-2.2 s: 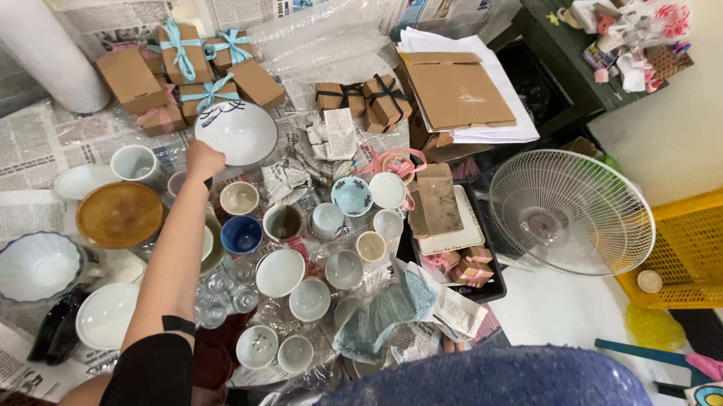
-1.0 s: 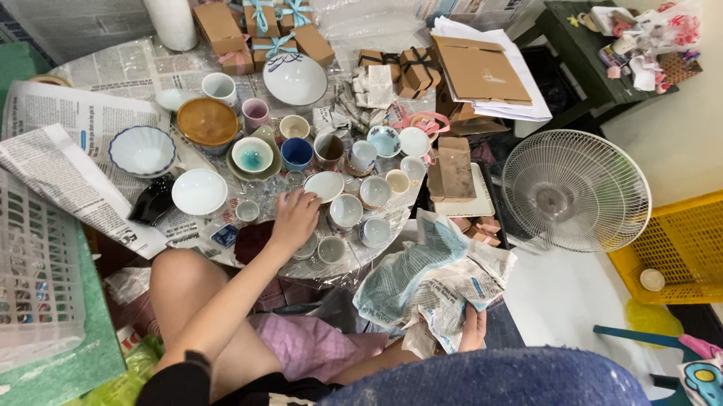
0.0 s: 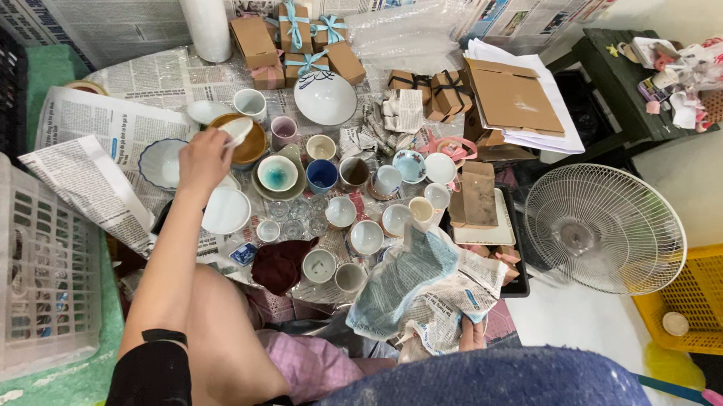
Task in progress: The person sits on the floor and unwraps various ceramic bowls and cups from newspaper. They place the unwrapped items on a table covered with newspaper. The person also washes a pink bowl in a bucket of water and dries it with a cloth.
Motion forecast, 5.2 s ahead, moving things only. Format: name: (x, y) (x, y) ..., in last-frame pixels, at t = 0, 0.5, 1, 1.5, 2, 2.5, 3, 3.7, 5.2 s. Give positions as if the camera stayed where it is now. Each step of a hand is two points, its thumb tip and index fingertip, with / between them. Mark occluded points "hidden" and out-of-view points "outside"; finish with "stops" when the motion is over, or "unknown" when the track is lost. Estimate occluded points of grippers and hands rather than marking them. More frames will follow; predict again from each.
large newspaper sheet with blue patch: (423, 289) (416, 292) (335, 255) outside outside outside outside hidden hidden
newspaper piece with blue headline: (403, 111) (403, 111) (403, 111) (403, 111) (403, 111) (403, 111) (403, 111) (403, 111) (361, 294)
left hand: (232, 149)/(229, 146) (233, 161)/(237, 157) (307, 263)/(307, 210) (25, 297)/outside outside (2, 286)/outside (130, 261)/(99, 229) (337, 190)/(334, 177) (359, 307)/(365, 292)
right hand: (473, 310)/(476, 298) (463, 309)/(465, 298) (386, 271)/(383, 258) (122, 307)/(77, 278) outside (62, 341)/(16, 322) (362, 237)/(357, 228) (406, 165)/(411, 156) (386, 295)/(378, 288)

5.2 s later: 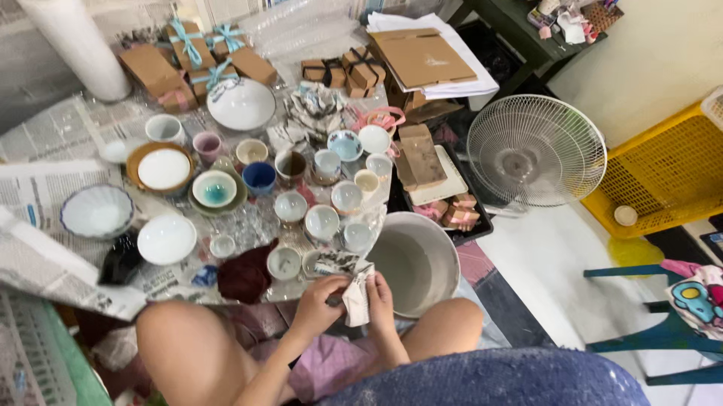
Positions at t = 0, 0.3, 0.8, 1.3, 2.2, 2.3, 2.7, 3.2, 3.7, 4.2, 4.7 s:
newspaper piece with blue headline: (348, 284) (337, 301) (337, 308) (337, 302) (337, 308) (338, 309) (403, 268) (390, 284) (373, 284) (336, 293) (225, 350)
white dish with red figure: hidden hidden hidden hidden hidden hidden (283, 294) (145, 244) (157, 237) (144, 248) (144, 248)
left hand: (348, 297)/(349, 281) (342, 307)/(312, 270) (307, 301)/(302, 288) (309, 304)/(296, 282) (300, 300)/(321, 295) (302, 297)/(322, 293) (258, 291)/(271, 276) (167, 254)/(165, 250) (179, 252)/(179, 241) (234, 286)/(204, 264) (176, 361)/(180, 347)
right hand: (371, 278)/(362, 274) (365, 296)/(356, 286) (353, 309)/(360, 285) (364, 299)/(358, 290) (363, 290)/(356, 284) (362, 290)/(356, 282) (439, 277)/(439, 266) (423, 288)/(424, 279) (405, 288)/(404, 277) (363, 283)/(360, 274) (248, 335)/(240, 302)

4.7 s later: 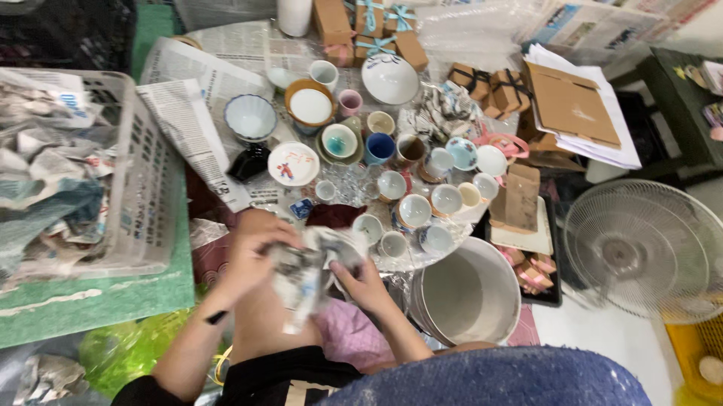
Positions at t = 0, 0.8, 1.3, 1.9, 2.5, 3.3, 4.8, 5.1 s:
newspaper piece with blue headline: (313, 268) (65, 177) (65, 167) hidden hidden hidden hidden hidden
black and white newspaper piece: hidden hidden hidden hidden (428, 144) (411, 238) (398, 284) (388, 281)
left hand: (285, 252)/(297, 243) (130, 204)/(121, 192) (118, 198)/(105, 192) (362, 194)/(361, 164) (393, 164)/(396, 144) (401, 256)/(397, 217) (374, 276)/(374, 258) (372, 273)/(373, 255)
right hand: (336, 267)/(341, 239) (225, 234)/(216, 197) (210, 227)/(191, 190) (426, 155)/(426, 139) (422, 151)/(437, 141) (416, 248)/(426, 236) (439, 296)/(459, 285) (401, 285)/(409, 280)

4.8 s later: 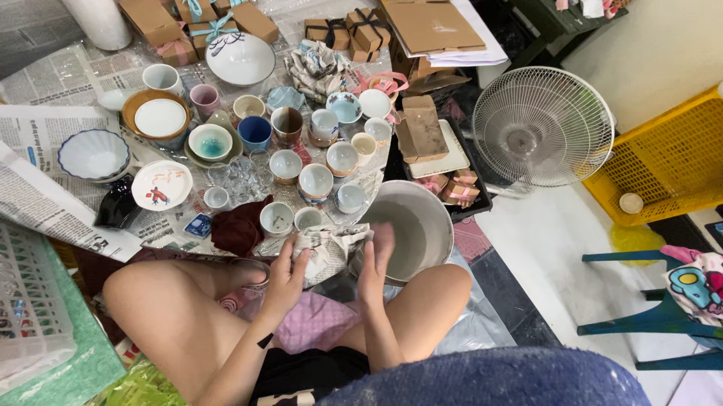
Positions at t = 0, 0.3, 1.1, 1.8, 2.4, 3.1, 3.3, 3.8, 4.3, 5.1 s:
black and white newspaper piece: (328, 250) (315, 254) (312, 255) (180, 226) (176, 233) (222, 236) (233, 243) outside outside hidden
small white dish with dark rim: hidden hidden hidden (318, 226) (281, 217) stops
left hand: (308, 254)/(302, 237) (302, 252)/(297, 235) (295, 252)/(295, 237) (128, 255)/(124, 244) (122, 262)/(123, 252) (183, 254)/(170, 244) (225, 251)/(198, 228) outside outside (188, 189)/(160, 154)
right hand: (370, 242)/(385, 224) (330, 250)/(333, 242) (331, 265)/(342, 250) (329, 230)/(329, 223) (293, 222)/(301, 203) (270, 249)/(275, 214) (248, 253)/(248, 216) (56, 339)/(5, 302) outside (294, 118)/(294, 106)

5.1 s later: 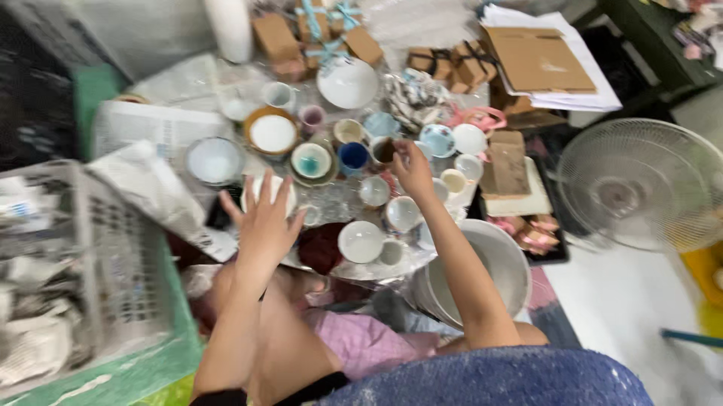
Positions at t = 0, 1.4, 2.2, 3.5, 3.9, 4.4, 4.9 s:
small light blue newspaper piece: (381, 125) (402, 206) (420, 309) (425, 318) (427, 325) (296, 242) (182, 271)
small pale blue-green dish: hidden hidden hidden hidden hidden (431, 287) (371, 263)
left hand: (303, 211)/(286, 178) (371, 233)/(369, 214) (413, 304)/(406, 276) (401, 296)/(400, 282) (400, 299)/(402, 287) (271, 264)/(252, 252) unknown
right hand: (394, 152)/(396, 140) (423, 212)/(434, 200) (444, 301)/(431, 283) (413, 302)/(429, 285) (421, 301)/(425, 288) (443, 275)/(436, 282) (379, 259)/(381, 245)

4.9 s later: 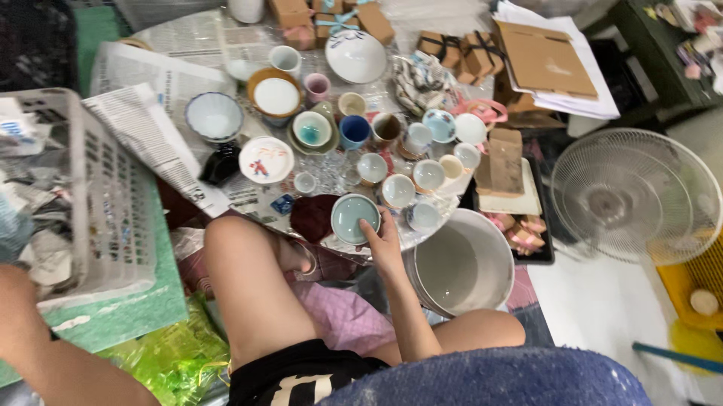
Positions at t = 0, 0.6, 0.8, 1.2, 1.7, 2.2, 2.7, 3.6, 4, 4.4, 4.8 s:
small white dish with dark rim: (354, 206) (354, 206) (354, 206) (354, 206) (354, 206) (354, 206) (344, 208) (355, 189) (411, 68) (397, 91) (394, 93)
small light blue newspaper piece: (159, 205) (14, 222) (4, 204) outside outside outside hidden hidden hidden hidden hidden
small pale blue-green dish: (355, 219) (119, 220) (112, 204) (214, 116) (225, 109) (219, 112) stops
small grey-white cup: (384, 222) (384, 222) (384, 222) (384, 222) (384, 222) (384, 222) (384, 222) (384, 222) (384, 222) (393, 223) (347, 168)
right hand: (362, 220)/(366, 207) (134, 213)/(131, 197) (124, 199)/(121, 184) (228, 115)/(233, 101) (237, 100)/(235, 88) (262, 126)/(262, 110) (342, 239)/(341, 188) (349, 207)/(358, 158) (400, 89)/(421, 42) (390, 108)/(402, 74) (379, 105)/(404, 70)

